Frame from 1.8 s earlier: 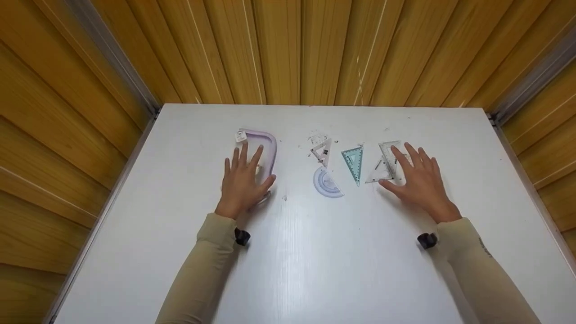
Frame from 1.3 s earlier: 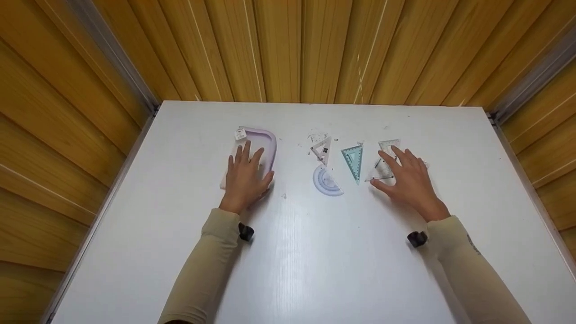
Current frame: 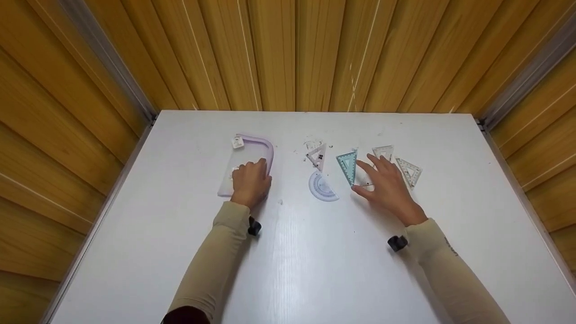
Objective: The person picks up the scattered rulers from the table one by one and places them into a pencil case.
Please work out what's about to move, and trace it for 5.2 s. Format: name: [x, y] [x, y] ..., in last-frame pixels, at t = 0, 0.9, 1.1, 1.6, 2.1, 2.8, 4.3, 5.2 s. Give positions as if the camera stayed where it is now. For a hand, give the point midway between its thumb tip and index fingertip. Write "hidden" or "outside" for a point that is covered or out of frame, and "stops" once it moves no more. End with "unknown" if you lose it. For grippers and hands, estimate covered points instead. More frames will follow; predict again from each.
light blue protractor: [320, 187] [320, 187] [320, 187] [320, 187] [320, 187] [323, 184] [348, 168] [344, 163]
left hand: [270, 176] [265, 168] [263, 168] [259, 166] [256, 168] [254, 165] [249, 168] [248, 166]
right hand: [361, 178] [354, 177] [350, 177] [336, 182] [327, 189] [332, 193] [362, 167] [356, 159]

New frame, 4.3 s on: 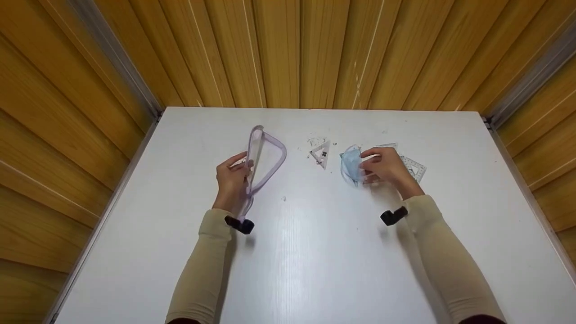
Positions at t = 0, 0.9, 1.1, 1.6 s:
light blue protractor: [352, 166] [348, 160] [345, 159] [336, 155]
right hand: [365, 165] [360, 156] [357, 154] [347, 150]

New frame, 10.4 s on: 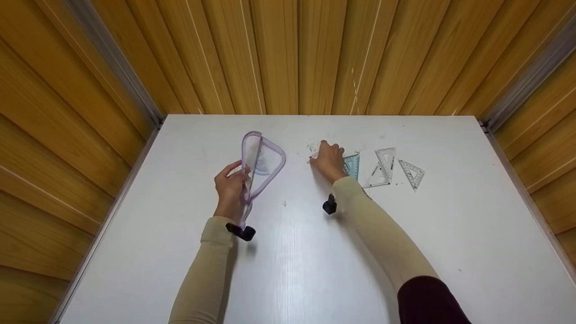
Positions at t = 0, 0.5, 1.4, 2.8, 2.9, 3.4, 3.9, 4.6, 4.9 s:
clear pinkish set square with dark logo: [314, 158] [316, 157] [318, 156] [320, 156] [320, 154] [319, 150] [314, 147] [309, 145] [304, 144]
right hand: [320, 157] [325, 159] [327, 154] [329, 155] [329, 153] [328, 149] [324, 146] [318, 144] [313, 143]

